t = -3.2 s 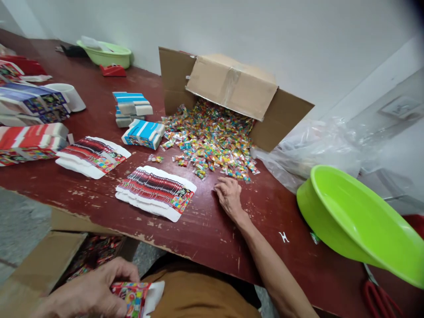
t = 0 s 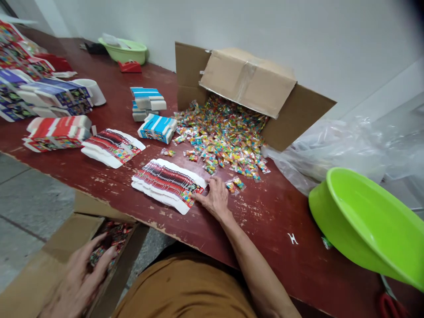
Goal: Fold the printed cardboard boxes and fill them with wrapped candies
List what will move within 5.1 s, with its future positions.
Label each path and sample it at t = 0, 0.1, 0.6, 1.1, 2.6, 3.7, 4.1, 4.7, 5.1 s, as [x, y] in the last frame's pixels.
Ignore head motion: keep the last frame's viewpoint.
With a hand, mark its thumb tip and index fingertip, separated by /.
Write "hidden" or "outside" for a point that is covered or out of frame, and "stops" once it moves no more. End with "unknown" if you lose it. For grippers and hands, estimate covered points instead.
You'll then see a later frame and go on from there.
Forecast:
red printed candy box: [192, 195] [191, 194] [203, 235] [202, 223] [202, 231] [199, 247] [151, 280] [185, 234] [188, 230]
wrapped colorful candy: [231, 186] [231, 186] [231, 186] [231, 186] [231, 186] [231, 183] [216, 197] hidden hidden
left hand: [113, 251]/[108, 240] [138, 228]/[133, 212] [205, 243]/[213, 244] [210, 226]/[205, 229] [193, 201]/[203, 204] [195, 232]/[197, 225] [147, 289]/[151, 278] [189, 240]/[193, 224] [192, 217]/[195, 212]
right hand: [192, 192]/[203, 182] [198, 187]/[206, 183] [203, 201]/[202, 196] [203, 209]/[202, 191] [200, 208]/[197, 206] [230, 185]/[230, 183] [220, 195]/[220, 198] [195, 219]/[187, 220] [200, 200]/[204, 189]

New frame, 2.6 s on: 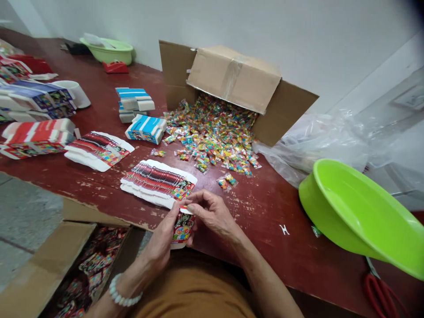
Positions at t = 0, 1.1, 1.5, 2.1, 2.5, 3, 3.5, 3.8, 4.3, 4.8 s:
red printed candy box: [182, 226] [180, 244] [138, 283] [172, 229] [174, 225] [176, 231] [173, 228] [170, 232] [124, 243] hidden
wrapped colorful candy: [223, 183] [223, 180] [207, 195] hidden hidden hidden hidden hidden hidden hidden
left hand: [181, 200]/[194, 203] [184, 230]/[187, 224] [137, 291]/[142, 281] [179, 239]/[184, 223] [181, 215]/[186, 211] [180, 204]/[188, 213] [172, 200]/[190, 204] [171, 201]/[190, 203] [135, 214]/[149, 210] unknown
right hand: [188, 206]/[186, 205] [221, 183]/[221, 181] [211, 193]/[211, 196] [185, 217]/[175, 219] [188, 198]/[193, 187] [182, 213]/[181, 212] [176, 209]/[179, 210] [176, 215]/[179, 220] [188, 194]/[190, 187] [182, 189]/[194, 179]

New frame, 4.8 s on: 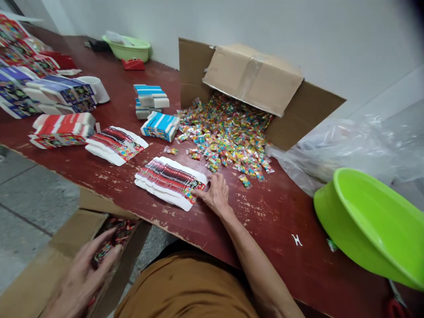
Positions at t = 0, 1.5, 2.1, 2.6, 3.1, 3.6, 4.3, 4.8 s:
red printed candy box: [194, 192] [204, 212] [198, 224] [196, 223] [195, 226] [155, 266] [189, 221] [196, 224]
wrapped colorful candy: [244, 180] [244, 180] [244, 180] [244, 180] [244, 180] [243, 180] [198, 206] hidden
right hand: [194, 188]/[205, 178] [210, 200]/[212, 188] [203, 206]/[204, 200] [200, 202]/[201, 203] [200, 213]/[198, 215] [243, 181]/[246, 183] [201, 205]/[202, 197] [203, 209]/[200, 208]

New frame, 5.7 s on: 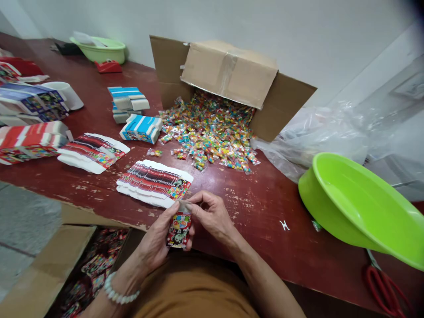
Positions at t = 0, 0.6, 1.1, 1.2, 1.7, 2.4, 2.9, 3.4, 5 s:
red printed candy box: [179, 228] [179, 228] [173, 233] [170, 232] [174, 231] [177, 229] [180, 230] [175, 234] hidden
left hand: [183, 203]/[190, 215] [182, 205]/[190, 204] [178, 202]/[189, 208] [178, 203]/[188, 205] [171, 202]/[187, 200] [179, 200]/[192, 204] stops
right hand: [184, 206]/[185, 207] [179, 215]/[183, 213] [174, 227]/[174, 223] [173, 224]/[175, 220] [175, 222]/[171, 216] [182, 207]/[181, 208] [182, 215]/[185, 215] [182, 221]/[176, 220] [175, 192]/[185, 175]

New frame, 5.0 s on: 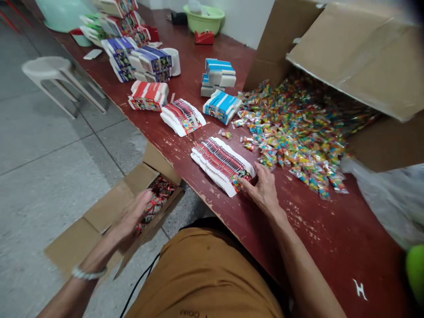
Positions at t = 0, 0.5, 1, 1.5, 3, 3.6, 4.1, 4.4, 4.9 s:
red printed candy box: [240, 179] [245, 175] [258, 187] [270, 217] [253, 213] [253, 211] [252, 210] [256, 214] [255, 216]
right hand: [239, 177]/[251, 164] [262, 169]/[260, 167] [282, 179]/[276, 181] [285, 190]/[277, 188] [272, 200]/[266, 200] [271, 197]/[267, 198] [263, 198]/[257, 193] [271, 198]/[265, 204] [270, 195]/[259, 200]

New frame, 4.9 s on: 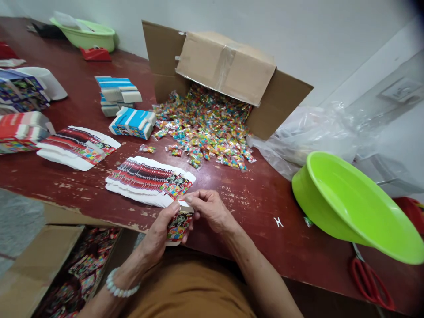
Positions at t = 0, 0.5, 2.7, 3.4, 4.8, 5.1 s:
red printed candy box: [180, 224] [179, 223] [165, 240] [180, 227] [177, 225] [176, 227]
handful of wrapped candies: hidden hidden [213, 172] [214, 187] stops
left hand: [182, 201]/[194, 216] [182, 201]/[192, 196] [167, 244]/[177, 225] [186, 228]/[189, 208] [170, 192]/[192, 191] [174, 193]/[195, 194]
right hand: [184, 198]/[184, 206] [184, 204]/[187, 210] [215, 166]/[213, 163] [227, 167]/[225, 168] [187, 206]/[184, 208] [187, 207]/[185, 213]

